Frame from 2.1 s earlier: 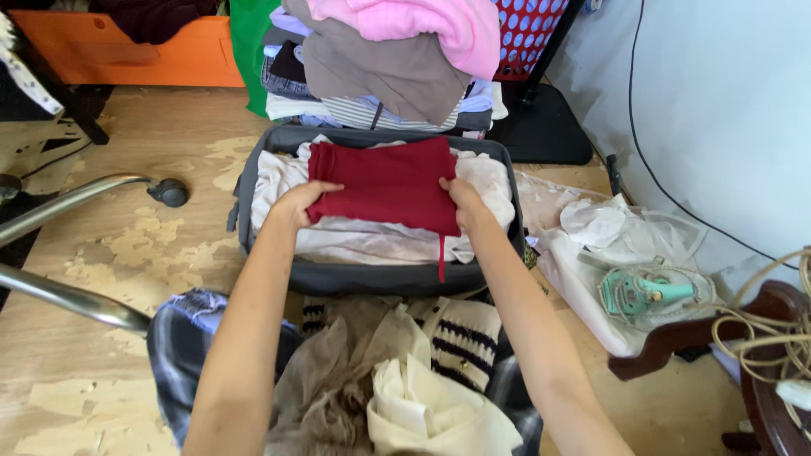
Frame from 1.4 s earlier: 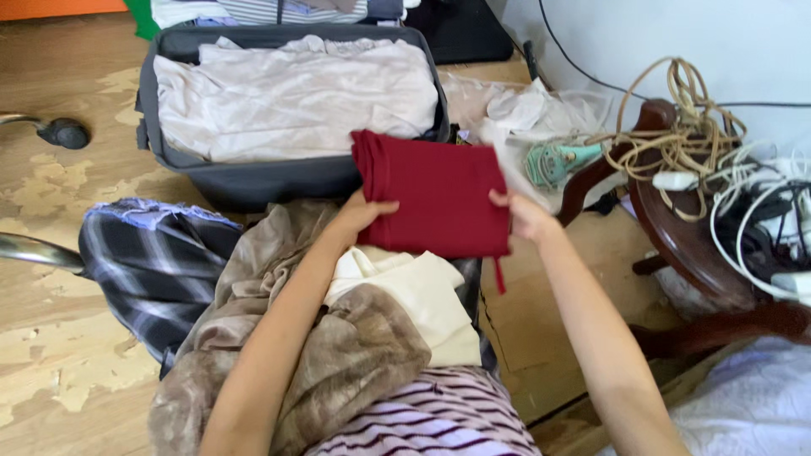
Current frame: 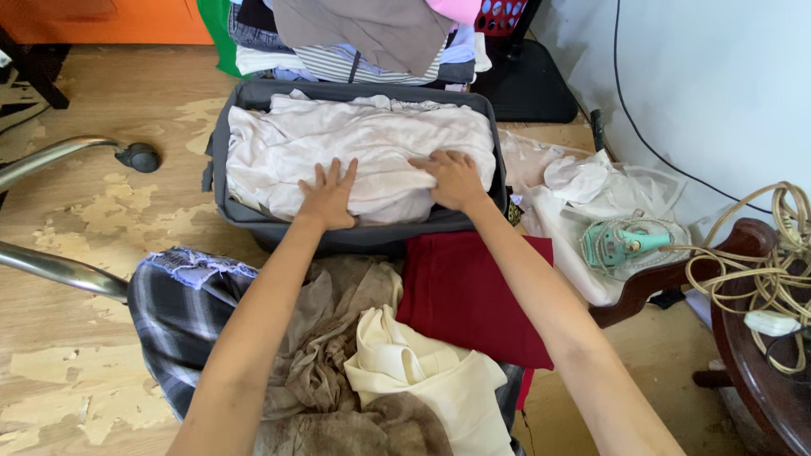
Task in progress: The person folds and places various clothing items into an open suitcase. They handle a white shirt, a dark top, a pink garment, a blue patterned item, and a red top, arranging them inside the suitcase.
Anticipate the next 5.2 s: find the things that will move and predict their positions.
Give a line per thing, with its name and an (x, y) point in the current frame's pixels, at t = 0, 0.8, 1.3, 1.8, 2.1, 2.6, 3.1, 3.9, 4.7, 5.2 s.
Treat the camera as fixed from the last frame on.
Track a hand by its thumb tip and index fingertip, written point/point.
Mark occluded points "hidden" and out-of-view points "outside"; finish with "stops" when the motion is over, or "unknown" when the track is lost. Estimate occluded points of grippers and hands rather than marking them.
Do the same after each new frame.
dark red folded top: (463, 298) (463, 298) (463, 298) (463, 298) (463, 298) (463, 298) (463, 298) (493, 283) (428, 165) (429, 170)
wrinkled white cloth: (361, 152) (361, 141) (371, 16) outside outside stops
left hand: (352, 224)/(354, 159) (321, 148)/(328, 97) outside unknown
right hand: (435, 188)/(413, 159) (378, 186)/(408, 120) outside outside outside (467, 41)/outside (487, 201)/(504, 170) (544, 270)/(533, 260) (479, 135)/(484, 132) (469, 163)/(494, 149)

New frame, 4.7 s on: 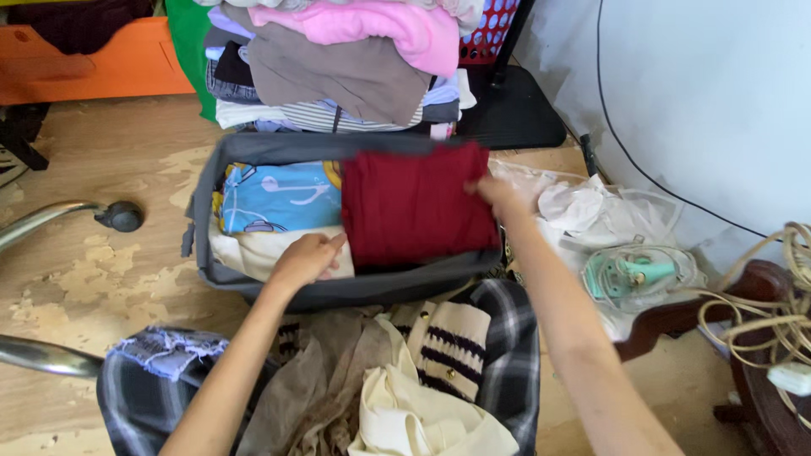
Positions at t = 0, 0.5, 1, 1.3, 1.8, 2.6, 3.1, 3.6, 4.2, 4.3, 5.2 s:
dark red folded top: (416, 206) (417, 211) (416, 214) (449, 212) stops
cream garment: (418, 415) (418, 415) (418, 415) (418, 415) (418, 415) (448, 377) (394, 216) (371, 284) (368, 288) (366, 291) (365, 303)
left hand: (346, 239)/(339, 256) (410, 218)/(392, 181) (399, 226)/(389, 191) (359, 226)/(350, 191) (337, 309)/(334, 284) (352, 434)/(381, 331) (315, 182)/(323, 164) (316, 238)/(295, 213) (359, 213)/(353, 193) stops
right hand: (465, 177)/(470, 171) (458, 202)/(482, 185) (429, 194)/(436, 168) (431, 202)/(446, 172) (352, 310)/(346, 273) (427, 371)/(408, 341) (428, 89)/(418, 99) (379, 233)/(387, 212) (356, 212)/(361, 187) (355, 213)/(359, 189) (354, 215)/(357, 193)

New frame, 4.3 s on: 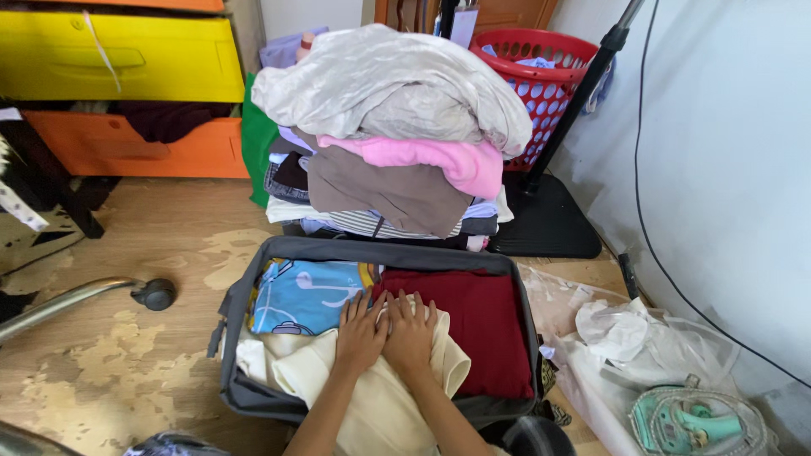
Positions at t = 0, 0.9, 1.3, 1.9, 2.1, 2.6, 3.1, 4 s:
cream garment: (383, 390) (380, 404) (380, 407) (378, 403) (377, 406) (377, 409) (378, 411) (380, 389)
left hand: (385, 318)/(382, 294) (383, 322)/(381, 295) (385, 321)/(381, 295) (384, 320)/(382, 293) (385, 320)/(383, 294) (387, 321)/(384, 294) (385, 318)/(382, 292) (438, 362)/(411, 298)
right hand: (383, 319)/(391, 293) (382, 322)/(388, 299) (383, 321)/(387, 300) (383, 322)/(388, 299) (384, 321)/(389, 300) (385, 321)/(390, 300) (384, 319)/(388, 298) (423, 295)/(428, 297)

